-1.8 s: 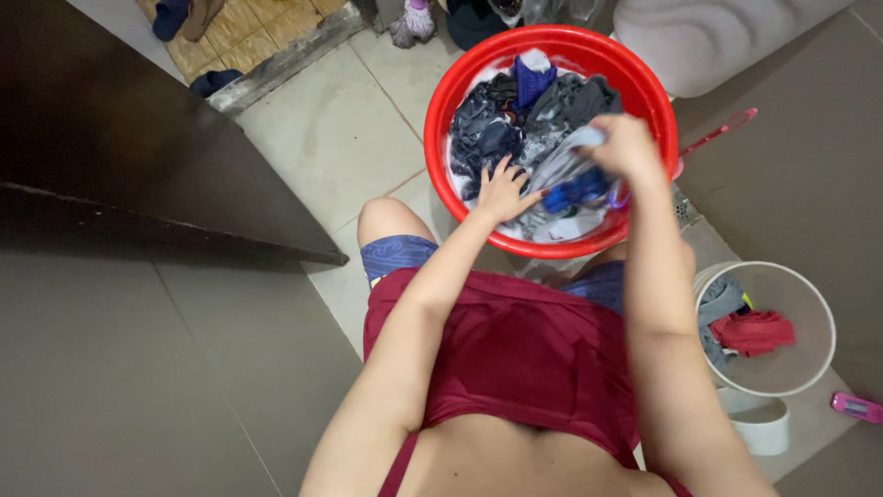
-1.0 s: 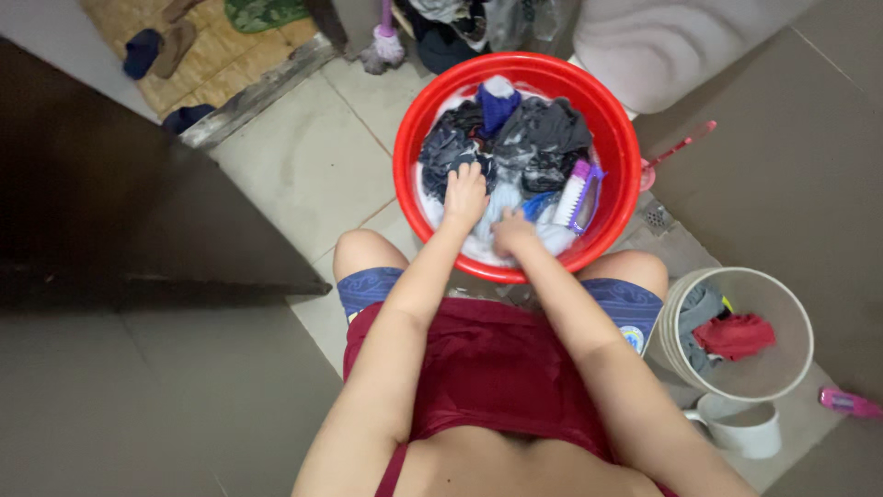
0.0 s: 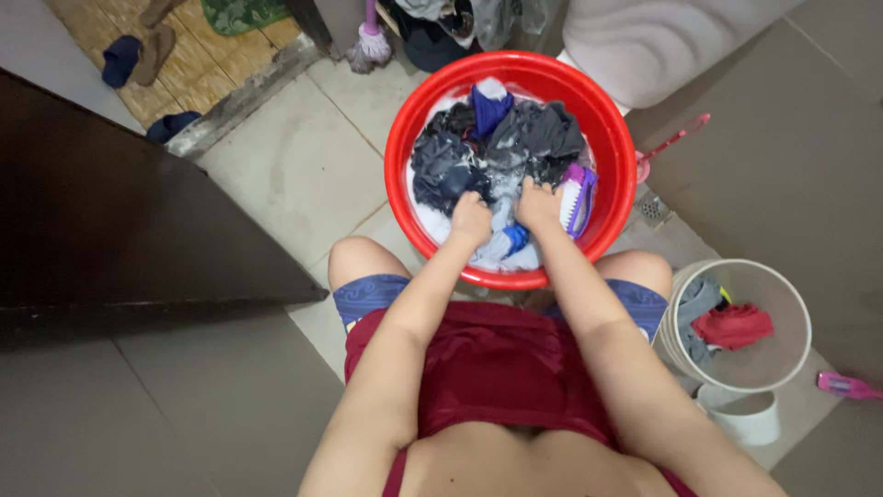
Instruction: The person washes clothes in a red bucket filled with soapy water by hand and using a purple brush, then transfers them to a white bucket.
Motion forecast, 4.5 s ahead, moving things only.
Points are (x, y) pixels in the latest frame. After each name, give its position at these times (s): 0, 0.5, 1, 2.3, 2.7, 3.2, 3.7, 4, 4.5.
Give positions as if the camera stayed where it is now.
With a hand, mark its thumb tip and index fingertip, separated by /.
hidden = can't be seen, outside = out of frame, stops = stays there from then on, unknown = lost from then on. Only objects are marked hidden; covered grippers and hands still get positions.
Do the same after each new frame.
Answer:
black underwear: (544, 171) (536, 173) (526, 144) (500, 168) (486, 167) (522, 133) (493, 169) (493, 181) (496, 170)
left hand: (484, 224)/(478, 222) (513, 188)/(502, 165) (509, 138)/(499, 116) (442, 156)/(448, 150) (444, 138)/(460, 147) (496, 150)/(497, 148) (455, 132)/(462, 131) (457, 190)/(453, 187) (466, 180)/(454, 167)
right hand: (519, 206)/(530, 186) (535, 138)/(538, 140) (598, 42)/(599, 36) (558, 125)/(563, 114) (472, 179)/(471, 153) (566, 59)/(553, 40) (495, 227)/(493, 208) (544, 193)/(545, 182) (513, 197)/(511, 189)

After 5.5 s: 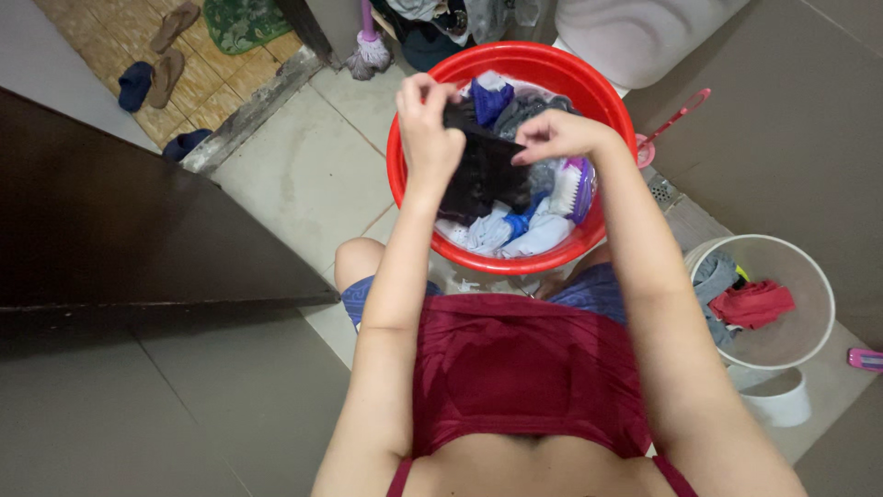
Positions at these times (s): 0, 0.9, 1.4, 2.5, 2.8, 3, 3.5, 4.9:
black underwear: (483, 166) (504, 168) (497, 173) (485, 196) (491, 187) (498, 173) (501, 179) (493, 183)
purple scrub brush: (574, 188) (574, 188) (555, 177) (476, 136) (506, 126) (452, 172) (599, 162) (459, 171)
left hand: (443, 122)/(449, 99) (472, 186)/(478, 195) (446, 172)/(460, 174) (448, 180)/(461, 179) (451, 182)/(463, 182) (449, 179)/(460, 178) (463, 174)/(458, 177) (447, 179)/(457, 179)
right hand: (516, 164)/(527, 152) (580, 134)/(590, 125) (549, 167)/(591, 157) (489, 174)/(492, 121) (513, 156)/(516, 102) (471, 193)/(466, 141) (569, 172)/(572, 168) (459, 197)/(452, 149)

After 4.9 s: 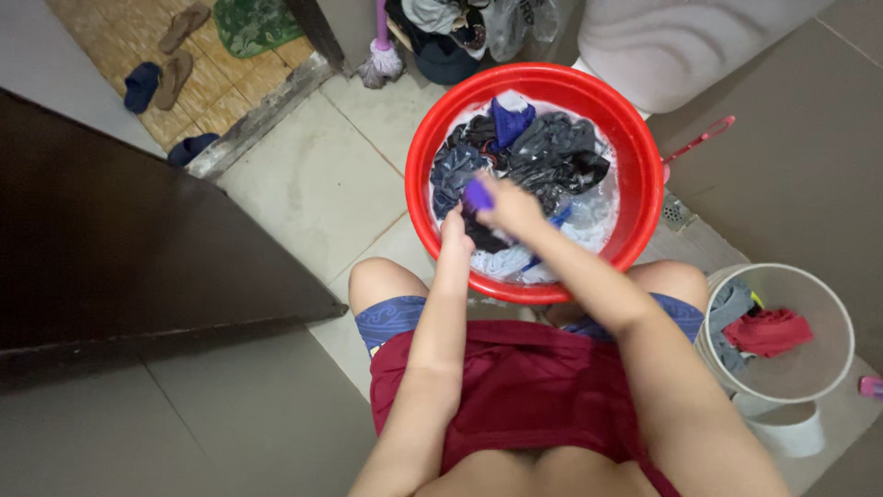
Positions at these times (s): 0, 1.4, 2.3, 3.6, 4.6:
black underwear: (508, 200) (503, 205) (528, 196) (506, 210) (498, 208)
purple scrub brush: (483, 197) (532, 166) (601, 186) (583, 166) (533, 165)
left hand: (461, 194)/(471, 194) (456, 194)/(466, 199) (526, 174)/(527, 158) (462, 196)/(461, 192) (448, 195)/(460, 191)
right hand: (476, 218)/(472, 169) (524, 184)/(539, 134) (543, 154)/(550, 131) (572, 176)/(605, 173) (523, 187)/(540, 142)

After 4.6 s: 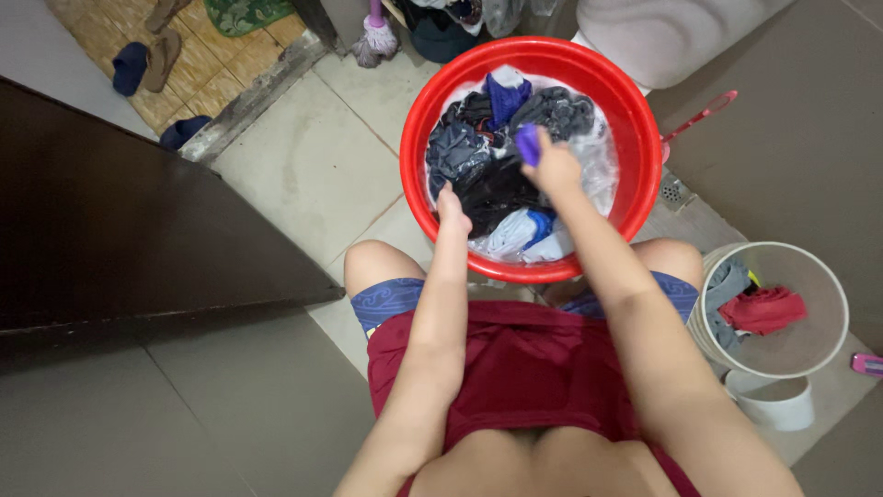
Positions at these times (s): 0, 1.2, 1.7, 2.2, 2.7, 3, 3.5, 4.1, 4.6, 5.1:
black underwear: (497, 192) (505, 187) (511, 181) (503, 191) (500, 191) (503, 196) (518, 190) (506, 150) (524, 157) (521, 163)
purple scrub brush: (531, 146) (550, 150) (595, 140) (542, 152) (540, 144) (547, 160) (610, 174) (610, 174) (599, 169) (594, 166)
left hand: (447, 179)/(459, 175) (452, 170)/(448, 190) (457, 180)/(450, 177) (461, 171)/(482, 187) (459, 170)/(483, 185) (474, 177)/(478, 186) (498, 182)/(493, 179) (448, 113)/(450, 105) (481, 181)/(472, 184) (466, 176)/(472, 178)
right hand: (522, 169)/(539, 123) (539, 173)/(559, 130) (573, 157)/(585, 127) (535, 177)/(531, 146) (525, 170)/(526, 140) (539, 184)/(539, 154) (541, 168)/(545, 139) (548, 117)/(546, 116) (613, 167)/(614, 158) (601, 194)/(602, 188)

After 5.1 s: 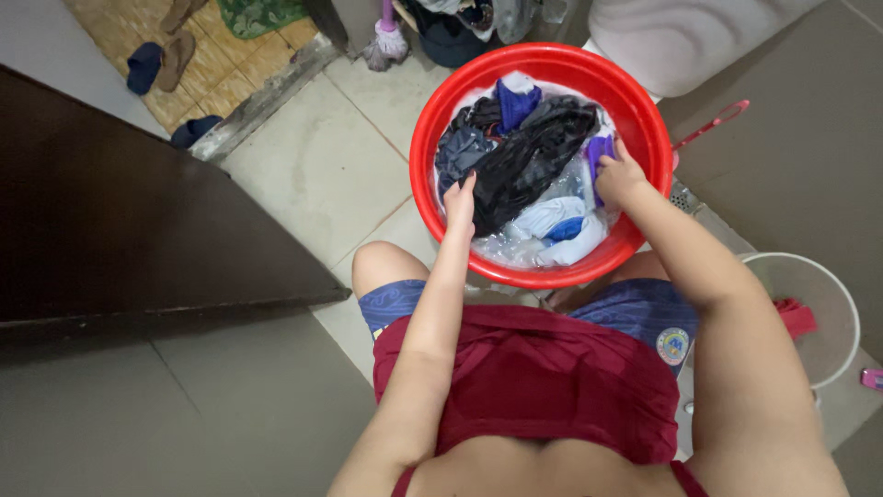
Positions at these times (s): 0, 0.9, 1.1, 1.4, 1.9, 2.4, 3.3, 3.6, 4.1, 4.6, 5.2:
black underwear: (527, 162) (511, 180) (530, 153) (509, 184) (503, 190) (519, 180) (522, 154) (523, 151) (529, 151) (520, 161) (497, 193)
purple scrub brush: (600, 166) (548, 148) (518, 157) (547, 147) (538, 150) (557, 128) (588, 162) (597, 167) (494, 167) (511, 155) (547, 134)
left hand: (471, 173)/(477, 175) (480, 166)/(498, 175) (474, 164)/(497, 179) (471, 165)/(498, 175) (465, 155)/(483, 180) (489, 172)/(480, 169) (487, 181)/(489, 186) (486, 181)/(481, 177) (454, 165)/(488, 172) (461, 170)/(491, 180) (466, 166)/(498, 174)
right hand: (606, 194)/(608, 189) (508, 174)/(525, 171) (486, 197)/(500, 190) (504, 172)/(520, 167) (496, 177)/(510, 175) (540, 127)/(559, 129) (555, 184)/(566, 164) (547, 183)/(558, 172) (462, 219)/(464, 206) (477, 186)/(484, 181) (495, 151)/(509, 156)

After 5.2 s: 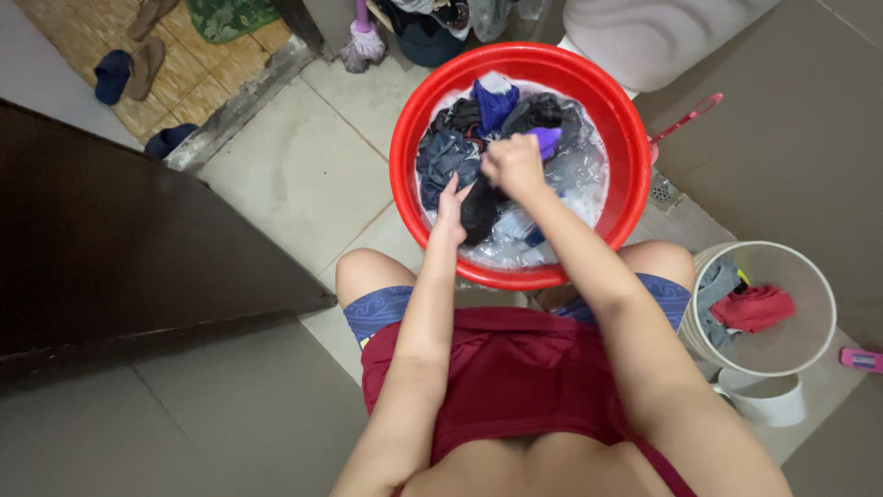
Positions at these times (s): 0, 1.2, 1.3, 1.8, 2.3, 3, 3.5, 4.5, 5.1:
black underwear: (487, 202) (494, 197) (507, 185) (519, 155) (541, 134) (527, 121) (522, 141) (545, 125) (539, 150)
purple scrub brush: (535, 145) (563, 165) (591, 160) (594, 202) stops
left hand: (455, 175)/(487, 182) (471, 179)/(489, 187) (475, 185)/(486, 177) (508, 126)/(503, 64) (488, 147)/(431, 97) (495, 178)/(490, 163) (499, 151)/(500, 133) (508, 163)/(478, 159) (476, 157)/(452, 172)
right hand: (483, 162)/(497, 166) (514, 158)/(523, 157) (556, 131)/(568, 140) (516, 177)/(543, 137) (612, 107)/(609, 101) (568, 69)/(556, 60) (529, 104)/(516, 71) (613, 83)/(612, 67) (628, 105)/(636, 91)

